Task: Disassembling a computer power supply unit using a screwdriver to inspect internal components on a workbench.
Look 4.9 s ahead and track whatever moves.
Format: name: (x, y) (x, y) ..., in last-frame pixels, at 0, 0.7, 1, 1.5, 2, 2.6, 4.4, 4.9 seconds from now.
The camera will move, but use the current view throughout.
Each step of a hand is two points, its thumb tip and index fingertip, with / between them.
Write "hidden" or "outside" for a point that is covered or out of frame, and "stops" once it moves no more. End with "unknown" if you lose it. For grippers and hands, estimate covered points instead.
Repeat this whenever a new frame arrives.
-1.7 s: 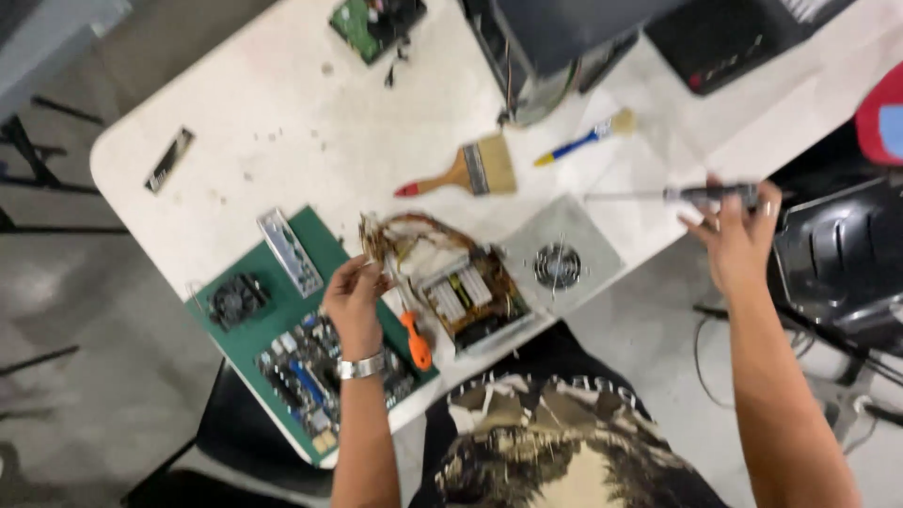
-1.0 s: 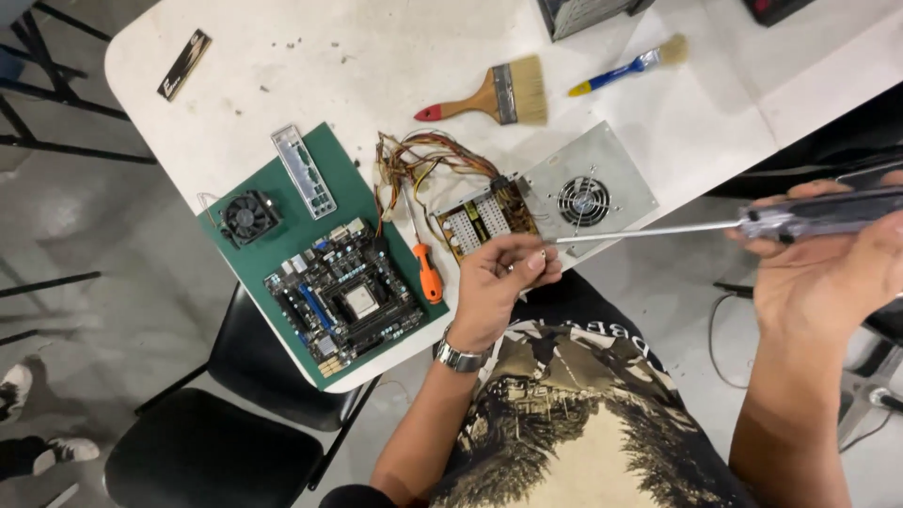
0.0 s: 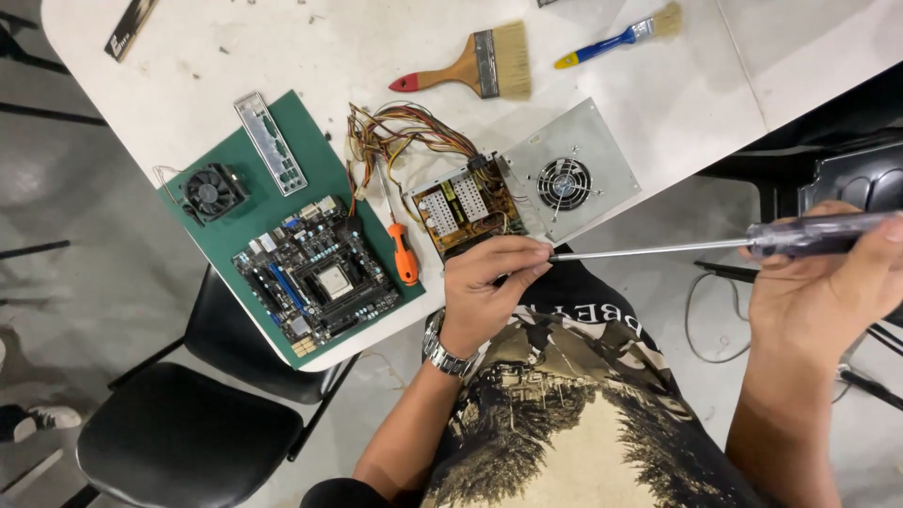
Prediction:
long screwdriver with clear dark handle: (745, 241) (726, 154) (725, 115) (635, 109) (606, 125) (602, 128) hidden (548, 223)
small metal screw: (549, 257) (590, 242) (566, 206) (543, 181) (533, 194) (532, 195) hidden hidden
left hand: (548, 264)/(547, 257) (596, 253)/(590, 238) (600, 237)/(538, 185) (541, 176)/(518, 177) (545, 174)/(509, 176) (545, 174)/(525, 174) (543, 177)/(513, 176) (541, 183)/(531, 186)
right hand: (892, 225)/(859, 210) (843, 85)/(798, 88) (788, 85)/(786, 68) (667, 86)/(726, 23) (634, 105)/(676, 46) (633, 105)/(677, 48) unknown

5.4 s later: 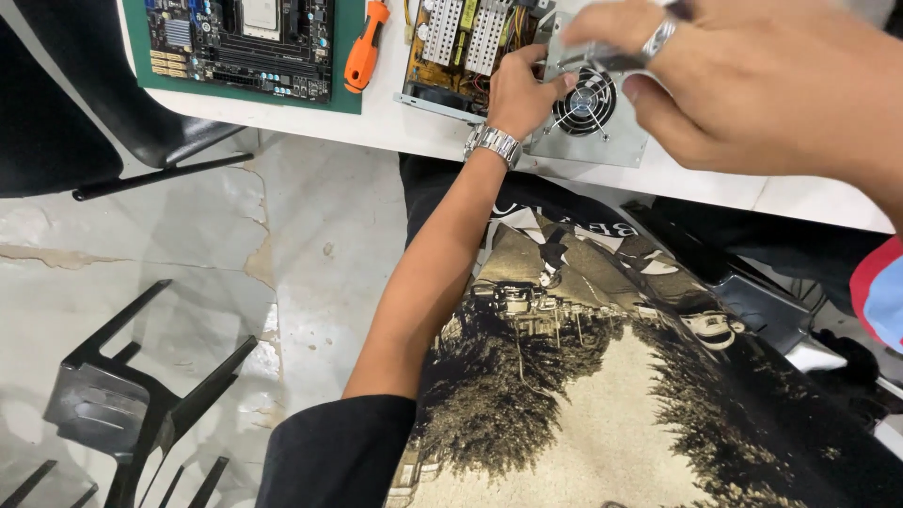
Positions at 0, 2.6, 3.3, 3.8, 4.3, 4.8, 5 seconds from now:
long screwdriver with clear dark handle: (600, 55) hidden (774, 308) (781, 279) (816, 284) (776, 219) (836, 166)
small metal screw: hidden hidden hidden (627, 184) (655, 191) (627, 156) (684, 87)
left hand: (577, 79)/(564, 65) outside outside (622, 187)/(634, 170) (646, 203)/(652, 189) (657, 172)/(642, 66) (641, 89)/outside

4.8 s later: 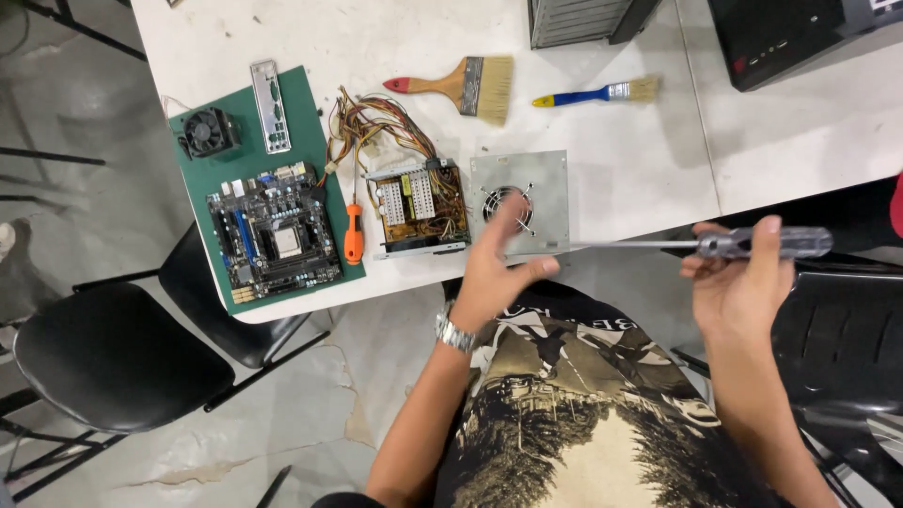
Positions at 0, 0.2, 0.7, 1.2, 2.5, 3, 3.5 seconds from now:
long screwdriver with clear dark handle: (694, 244) (705, 191) (634, 164) (613, 162) (558, 173) (558, 187) (545, 187)
grey metal power supply cover with fan: (519, 202) (523, 203) (531, 204) (536, 204) (533, 205) (535, 208) (538, 212)
small metal screw: (555, 246) (564, 187) (543, 181) (538, 188) (530, 195) (529, 192) (513, 185)
left hand: (549, 258)/(512, 197) (534, 202)/(465, 169) (532, 195)/(491, 174) (531, 201)/(508, 180) (528, 203)/(503, 184) (529, 205)/(495, 180) (528, 203)/(511, 191)
right hand: (768, 217)/(755, 227) (776, 167)/(780, 175) (671, 131)/(700, 133) (632, 133)/(676, 123) (565, 138)/(605, 125) (588, 207)/(604, 174) (613, 192)/(572, 171)

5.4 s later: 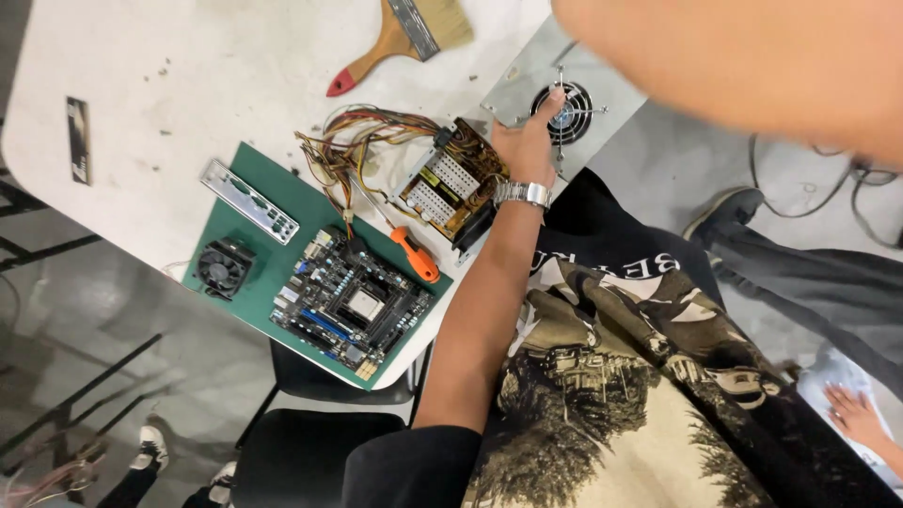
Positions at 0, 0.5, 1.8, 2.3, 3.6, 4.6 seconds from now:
long screwdriver with clear dark handle: hidden (812, 122) (674, 220) (676, 225) (729, 201) (747, 133)
grey metal power supply cover with fan: (567, 102) (540, 134) (540, 134) (540, 134) (540, 134) (543, 116)
small metal screw: hidden hidden hidden (536, 140) (592, 135) (591, 120)
left hand: (560, 92)/(508, 96) (501, 151)/(475, 165) (506, 116)/(510, 87) (528, 152)/(534, 136) (511, 170)/(451, 167) (550, 134)/(510, 138)

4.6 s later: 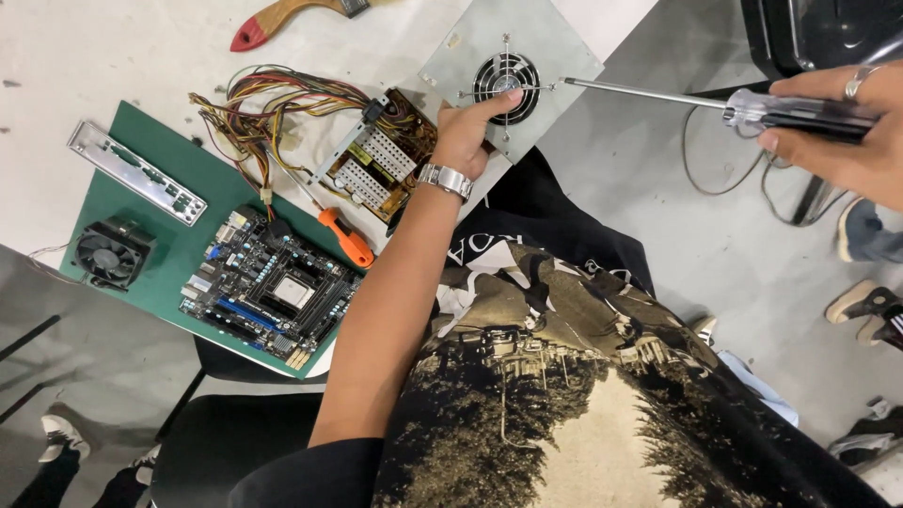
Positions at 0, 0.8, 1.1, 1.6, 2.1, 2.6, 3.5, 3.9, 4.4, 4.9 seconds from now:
long screwdriver with clear dark handle: (727, 106) (697, 107) (627, 111) (604, 106) (606, 104) (617, 66) (608, 109) (590, 20) outside outside
grey metal power supply cover with fan: (512, 73) (518, 74) (518, 71) (518, 65) (516, 69) (520, 67) (516, 70) (525, 62) (518, 47) (498, 80)
small metal screw: (566, 80) (558, 94) (553, 102) (552, 103) (558, 111) (563, 100) (558, 102) hidden hidden hidden
left hand: (521, 94)/(475, 96) (525, 92)/(464, 102) (526, 92)/(460, 100) (527, 89)/(468, 92) (525, 91)/(467, 88) (527, 89)/(469, 89) (525, 93)/(456, 96) (534, 83)/(461, 77) (457, 180)/(400, 161) (442, 210)/(406, 208)
right hand: (765, 137)/(776, 89) (745, 131)/(747, 75) (704, 123)/(669, 106) (719, 115)/(647, 79) (700, 104)/(616, 83) (644, 98)/(641, 28) (742, 138)/(653, 99) unknown

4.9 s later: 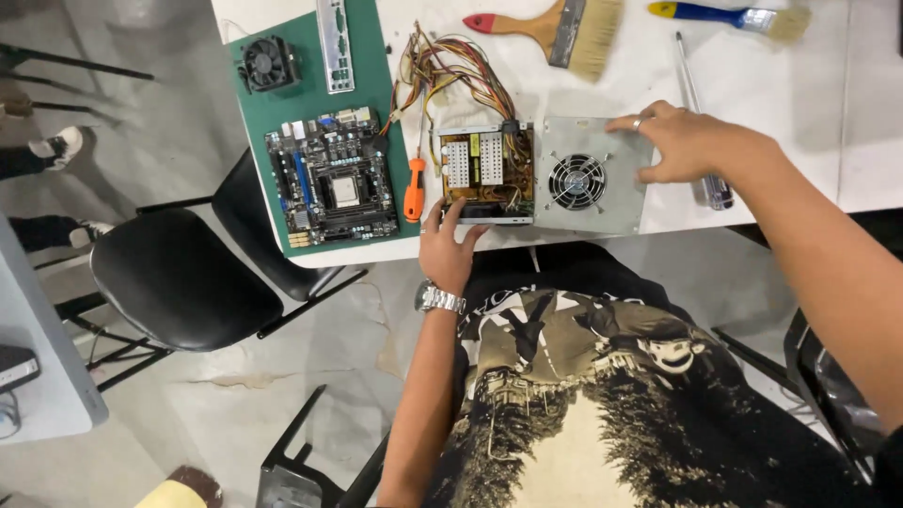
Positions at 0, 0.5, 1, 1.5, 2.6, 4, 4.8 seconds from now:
grey metal power supply cover with fan: (593, 175) (622, 195) (613, 197) (529, 187) (510, 171) (506, 162) (506, 158)
left hand: (486, 223)/(464, 201) (487, 216)/(462, 188) (464, 207)/(484, 194) (476, 218)/(489, 207) (445, 166)/(447, 157) (444, 149)/(448, 143) (457, 146)/(452, 139)
right hand: (637, 180)/(606, 128) (648, 170)/(664, 159) (633, 168)/(630, 158) (518, 146)/(521, 116) (542, 153)/(557, 143) (536, 145)/(549, 132) (539, 143)/(543, 135)

